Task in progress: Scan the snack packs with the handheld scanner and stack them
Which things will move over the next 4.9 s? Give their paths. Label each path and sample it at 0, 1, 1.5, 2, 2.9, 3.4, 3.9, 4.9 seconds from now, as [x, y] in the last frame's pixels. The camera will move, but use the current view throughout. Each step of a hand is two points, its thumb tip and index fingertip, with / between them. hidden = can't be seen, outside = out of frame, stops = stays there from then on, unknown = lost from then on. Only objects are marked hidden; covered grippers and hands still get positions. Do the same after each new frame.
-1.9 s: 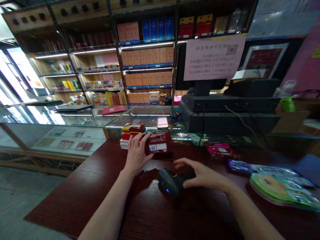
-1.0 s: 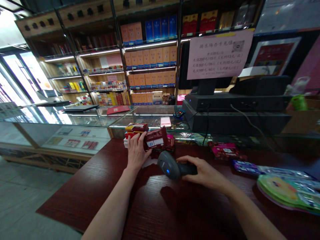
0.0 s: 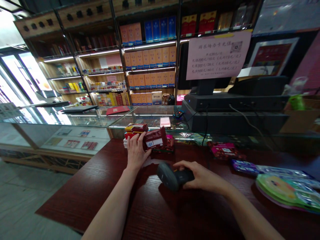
black handheld barcode scanner: [174, 177] [177, 184] stops
pink and maroon snack pack: [154, 139] [160, 141] [172, 149] [174, 152] [175, 146] [174, 143] [174, 147] [163, 142]
left hand: [148, 148]/[144, 133] [152, 148]/[149, 134] [161, 153]/[164, 139] [162, 152]/[168, 143] [165, 153]/[163, 136] [160, 147]/[161, 138] [162, 151]/[162, 141] [155, 150]/[154, 137]
right hand: [185, 189]/[173, 167] [183, 159]/[179, 153] [190, 146]/[185, 148] [189, 146]/[183, 150] [191, 146]/[184, 150] [186, 149]/[192, 139] [184, 162]/[194, 135] [174, 154]/[171, 133]

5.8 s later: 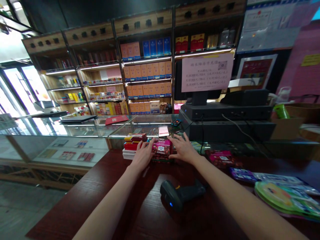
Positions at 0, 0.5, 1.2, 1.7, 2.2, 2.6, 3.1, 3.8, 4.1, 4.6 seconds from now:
left hand: [152, 152]/[155, 138] [153, 151]/[154, 138] [153, 151]/[154, 139] [157, 152]/[159, 139] [179, 155]/[182, 149] [198, 159]/[200, 151] [218, 166]/[213, 147] [221, 169]/[215, 146] [221, 168]/[216, 145] [220, 165]/[218, 142]
right hand: [169, 156]/[166, 137] [168, 154]/[167, 136] [168, 153]/[168, 136] [178, 157]/[176, 138] [202, 161]/[199, 143] [224, 164]/[221, 145] [235, 165]/[233, 147] [239, 165]/[232, 154] [239, 165]/[231, 156] [239, 163]/[230, 153]

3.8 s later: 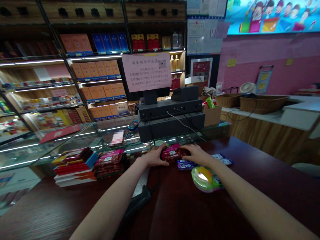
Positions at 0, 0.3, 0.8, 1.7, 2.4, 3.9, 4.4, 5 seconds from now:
black handheld barcode scanner: [137, 203] [137, 203] [137, 203] [137, 203] [137, 203] [137, 203] [137, 203] [131, 209]
pink and maroon snack pack: [172, 153] [172, 152] [170, 152] [130, 156] [111, 168] [111, 176] [106, 172] [94, 171]
left hand: [168, 166]/[166, 143] [168, 165]/[166, 143] [166, 163]/[164, 140] [127, 173]/[123, 146] [107, 183]/[102, 161] [109, 184]/[106, 166] [104, 183]/[96, 163] [96, 180]/[85, 164]
right hand: [183, 157]/[179, 147] [184, 156]/[179, 149] [182, 156]/[176, 147] [150, 159]/[139, 150] [130, 170]/[124, 164] [121, 169]/[125, 169] [126, 170]/[129, 160] [128, 229]/[117, 204]

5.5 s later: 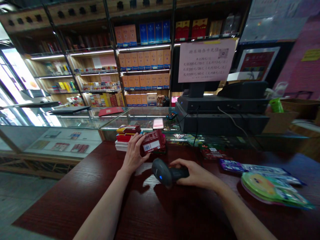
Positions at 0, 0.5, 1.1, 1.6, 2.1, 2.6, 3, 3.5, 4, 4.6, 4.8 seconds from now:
black handheld barcode scanner: [168, 173] [169, 166] [170, 169] [168, 182] stops
pink and maroon snack pack: [152, 142] [152, 142] [152, 142] [152, 141] [157, 143] [168, 150] [170, 152] [169, 148] stops
left hand: [149, 150]/[145, 136] [148, 150]/[145, 137] [148, 150]/[145, 136] [149, 150]/[144, 137] [152, 152]/[149, 138] [161, 159]/[161, 145] [161, 160]/[162, 146] [160, 157]/[152, 138] [159, 156]/[156, 139] [158, 148]/[157, 139] [159, 149]/[158, 141]
right hand: [178, 184]/[169, 169] [179, 178]/[170, 164] [180, 181]/[171, 167] [181, 194]/[168, 173] [177, 162]/[173, 154] [180, 152]/[178, 145] [178, 156]/[177, 153] [178, 154]/[177, 151] [179, 153]/[179, 151] [181, 152]/[180, 150] [183, 152]/[181, 149]

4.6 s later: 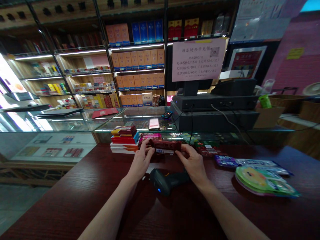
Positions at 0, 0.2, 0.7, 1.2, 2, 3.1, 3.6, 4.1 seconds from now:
pink and maroon snack pack: [166, 147] [166, 145] [166, 147] [163, 146] [151, 138] [149, 138] stops
left hand: [154, 148]/[153, 139] [155, 149]/[153, 141] [157, 154]/[153, 140] [155, 155]/[151, 138] [144, 146]/[141, 133] [141, 143]/[138, 135] [139, 143]/[138, 136] [138, 143]/[138, 136]
right hand: [177, 151]/[176, 149] [179, 151]/[177, 148] [178, 154]/[175, 143] [172, 157]/[172, 140] [159, 145]/[154, 131] [155, 142]/[156, 133] stops

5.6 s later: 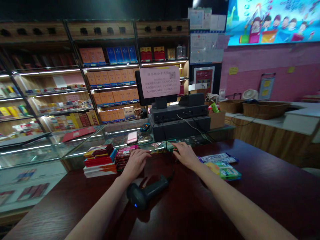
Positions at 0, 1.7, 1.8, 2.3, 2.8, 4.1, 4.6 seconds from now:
green and maroon snack pack: hidden [181, 152] [181, 152] [178, 151] [156, 150] [134, 155] [135, 158]
right hand: [175, 151]/[171, 144] [190, 152]/[191, 156] [190, 152]/[191, 156] [186, 151]/[187, 156] [167, 155]/[162, 153] [151, 162]/[145, 153] [153, 162]/[145, 157]

